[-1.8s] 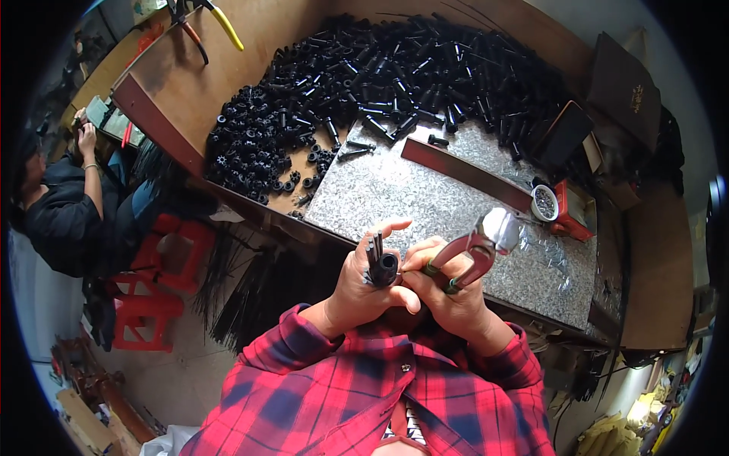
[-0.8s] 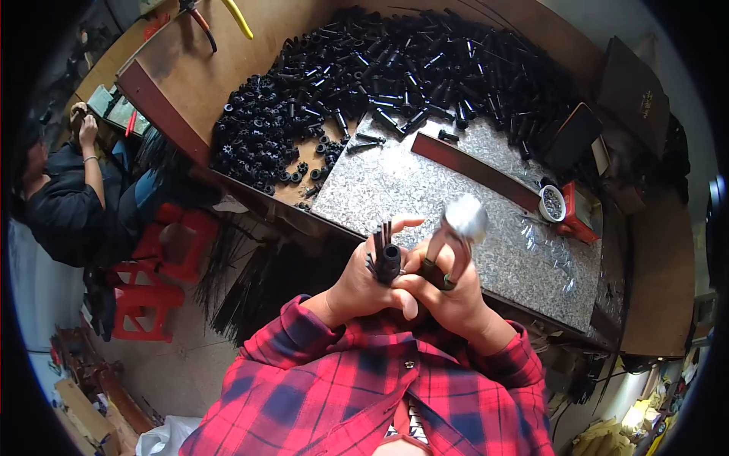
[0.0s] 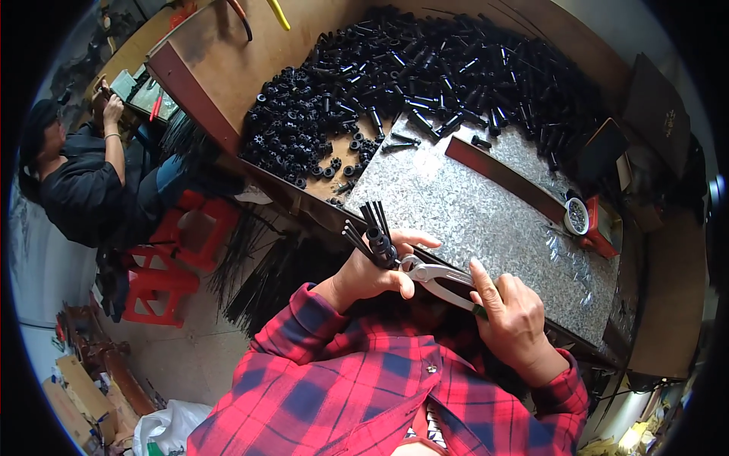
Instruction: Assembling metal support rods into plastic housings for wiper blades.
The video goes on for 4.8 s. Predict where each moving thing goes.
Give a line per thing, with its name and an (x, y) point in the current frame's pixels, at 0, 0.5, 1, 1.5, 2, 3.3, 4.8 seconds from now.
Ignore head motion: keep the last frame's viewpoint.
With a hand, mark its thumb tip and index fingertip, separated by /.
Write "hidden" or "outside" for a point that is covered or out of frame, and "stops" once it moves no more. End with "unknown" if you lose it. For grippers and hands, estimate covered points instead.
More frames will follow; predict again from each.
green-handled end-cutting pliers: (444, 282) (450, 286) (460, 294) (468, 296) (588, 279) stops
black rod bundle with plastic housing: (377, 243) (388, 248) (386, 251) (383, 248) (327, 215) (475, 265) (530, 251)
left hand: (420, 301)/(434, 244) (435, 302)/(436, 239) (428, 306)/(432, 256) (421, 280)/(425, 250) (251, 170)/(316, 167) (506, 252)/(499, 171) (336, 164)/(343, 155)
right hand: (481, 298)/(474, 261) (484, 303)/(478, 263) (491, 315)/(481, 275) (476, 321)/(476, 272) (475, 319)/(482, 293) (432, 307)/(449, 310) (526, 246)/(531, 242)

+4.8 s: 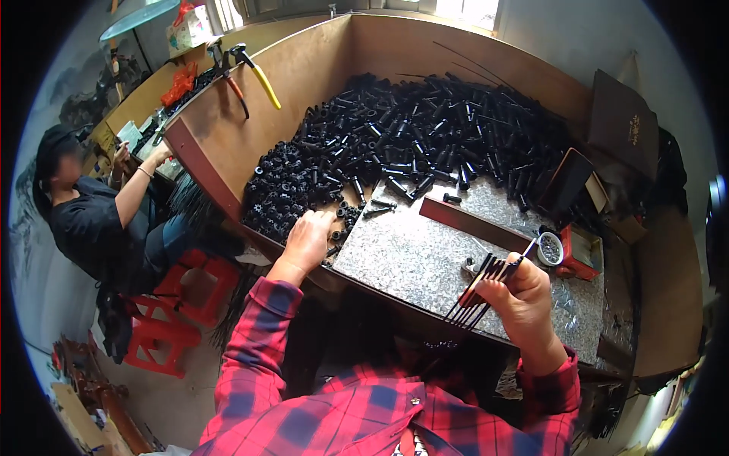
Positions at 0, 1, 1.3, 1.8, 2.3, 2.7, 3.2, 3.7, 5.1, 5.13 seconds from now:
green-handled end-cutting pliers: (483, 277) (483, 277) (483, 277) (483, 277) (483, 277) (483, 277) (483, 277) (483, 277) (493, 292) (491, 292)
black rod bundle with plastic housing: (484, 287) (453, 277) (456, 276) (448, 277) (454, 284) (453, 290) (445, 302) (437, 276) (377, 287) (376, 285)
round notched black plastic cap: hidden (442, 223) (449, 233) (445, 232) (448, 237) (449, 246) (444, 270) (420, 228) (378, 278) (377, 278)
left hand: (325, 230)/(330, 221) (429, 228)/(443, 207) (441, 248)/(455, 218) (441, 244)/(451, 224) (445, 251)/(459, 225) (447, 255)/(466, 233) (436, 272)/(460, 255) (432, 250)/(426, 213) (395, 279)/(382, 264) (395, 281)/(383, 267)
right hand: (480, 284)/(485, 280) (451, 266)/(447, 259) (449, 268)/(446, 260) (443, 265)/(432, 255) (450, 266)/(426, 260) (454, 264)/(433, 271) (441, 289)/(432, 288) (414, 272)/(438, 262) (493, 313)/(509, 304) (491, 315)/(508, 306)

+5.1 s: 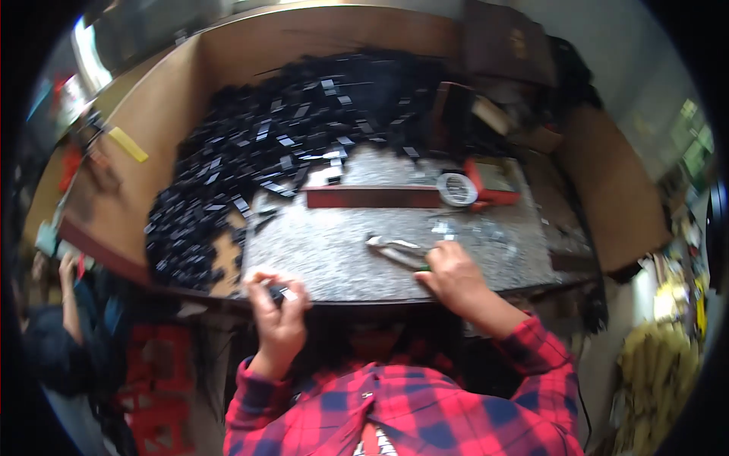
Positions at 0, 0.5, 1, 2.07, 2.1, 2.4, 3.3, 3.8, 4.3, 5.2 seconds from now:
green-handled end-cutting pliers: (408, 254) (400, 234) (384, 260) (377, 337) (373, 333) (389, 347) (383, 323) (429, 205) (431, 182) (403, 241)
black rod bundle with plastic housing: (278, 300) (283, 308) (308, 315) (307, 330) (305, 330) (322, 335) (320, 326) (316, 328) (319, 333) (344, 332)
round notched black plastic cap: (276, 293) (279, 303) (304, 311) (305, 327) (302, 326) (320, 333) (319, 323) (314, 325) (318, 331) (343, 329)
left hand: (294, 288)/(276, 280) (300, 297)/(291, 297) (353, 322)/(304, 281) (348, 368)/(332, 324) (348, 366)/(331, 322) (361, 363)/(340, 329) (366, 348)/(343, 307) (360, 341)/(327, 290) (366, 349)/(326, 292) (392, 347)/(356, 279)
right hand: (417, 277)/(431, 261) (404, 270)/(419, 262) (403, 253)/(409, 237) (404, 368)/(396, 344) (402, 355)/(395, 328) (416, 371)/(418, 364) (388, 341)/(398, 321) (445, 218)/(446, 213) (451, 188)/(449, 181) (381, 271)/(380, 273)

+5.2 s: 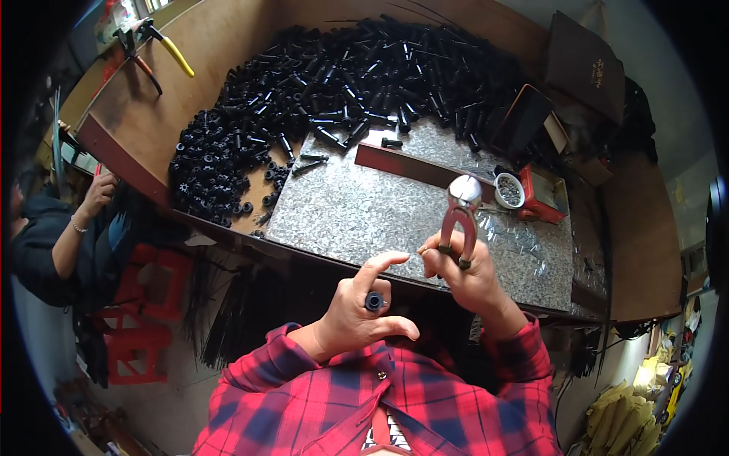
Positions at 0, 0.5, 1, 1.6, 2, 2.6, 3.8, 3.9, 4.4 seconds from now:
green-handled end-cutting pliers: (459, 228) (412, 237) (369, 264) (364, 265) (361, 282) (372, 288) (380, 296) (380, 296) (386, 299)
black rod bundle with plastic housing: (374, 304) (352, 305) (338, 293) (332, 292) (325, 292) (325, 292) hidden hidden hidden
round notched black plastic cap: (374, 301) (352, 302) (338, 290) (332, 290) (325, 290) (324, 288) (317, 283) (319, 283) (326, 283)
left hand: (418, 333)/(402, 253) (398, 327)/(382, 259) (370, 317)/(342, 237) (367, 308)/(333, 236) (360, 297)/(332, 236) (360, 317)/(333, 238) (371, 317)/(340, 240) (373, 315)/(341, 241) (379, 317)/(346, 239)
right hand: (428, 252)/(425, 253) (388, 264)/(390, 256) (355, 289)/(360, 283) (349, 297)/(350, 285) (344, 296)/(347, 290) (341, 299)/(343, 290) (413, 305)/(396, 264) (415, 304)/(398, 263) (422, 312)/(402, 269)

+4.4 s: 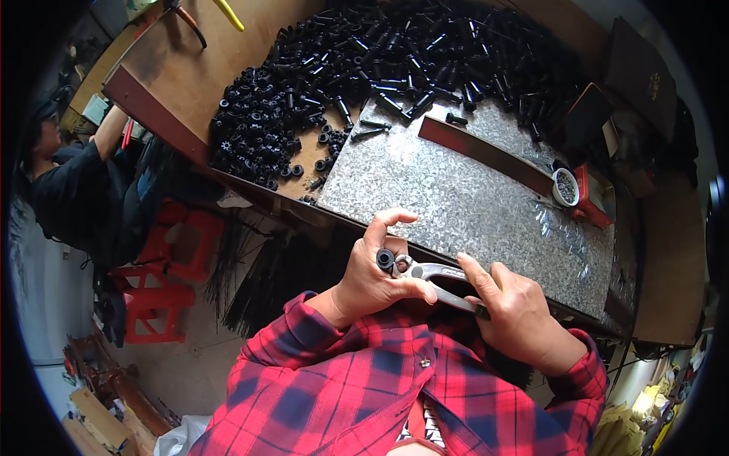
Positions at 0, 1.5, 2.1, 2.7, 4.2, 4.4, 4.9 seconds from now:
green-handled end-cutting pliers: (444, 283) (486, 221) stops
black rod bundle with plastic housing: hidden (147, 276) (227, 270) (226, 254) hidden hidden hidden
round notched black plastic cap: (385, 260) (73, 274) (225, 271) (224, 254) hidden hidden hidden
bundle of hinged black metal rods: hidden hidden hidden hidden (651, 314) (651, 314) (658, 295)
left hand: (437, 301)/(411, 214) (63, 317)/(72, 234) (232, 249)/(230, 248) (236, 240)/(237, 240) (570, 40)/(577, 38) (649, 63)/(651, 62) (621, 76)/(617, 74)
right hand: (476, 301)/(466, 253) (495, 247)/(499, 200) (513, 244)/(511, 206) (510, 234)/(505, 197) (626, 327)/(634, 328) (624, 321)/(629, 323) (636, 335)/(634, 342)

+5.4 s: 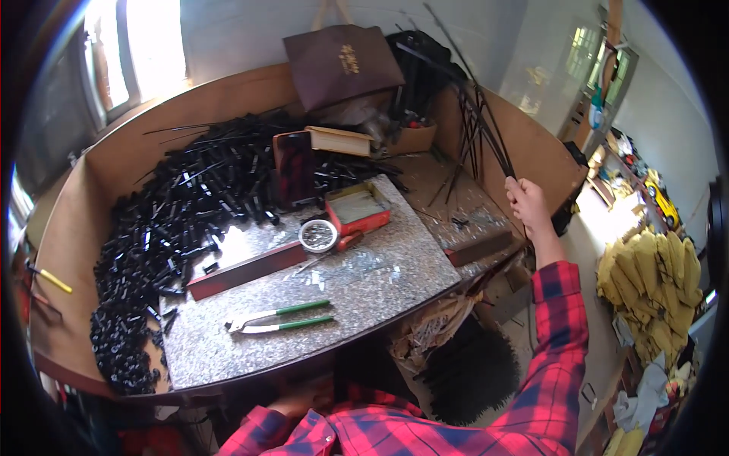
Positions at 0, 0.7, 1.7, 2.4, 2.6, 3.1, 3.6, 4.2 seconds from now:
bundle of hinged black metal rods: (478, 114) (178, 148) (94, 273) (99, 278) (101, 280) (87, 305) (91, 339) (89, 341)
left hand: (342, 396)/(336, 395) (138, 268)/(130, 253) (89, 275)/(83, 266) (75, 290)/(57, 265) unknown
right hand: (513, 186)/(514, 200) (346, 180)/(361, 198) (251, 264)/(268, 261) (253, 273)/(270, 264) (252, 274)/(265, 266) (237, 299)/(247, 292) (251, 373)/(233, 343) (250, 391)/(238, 380)

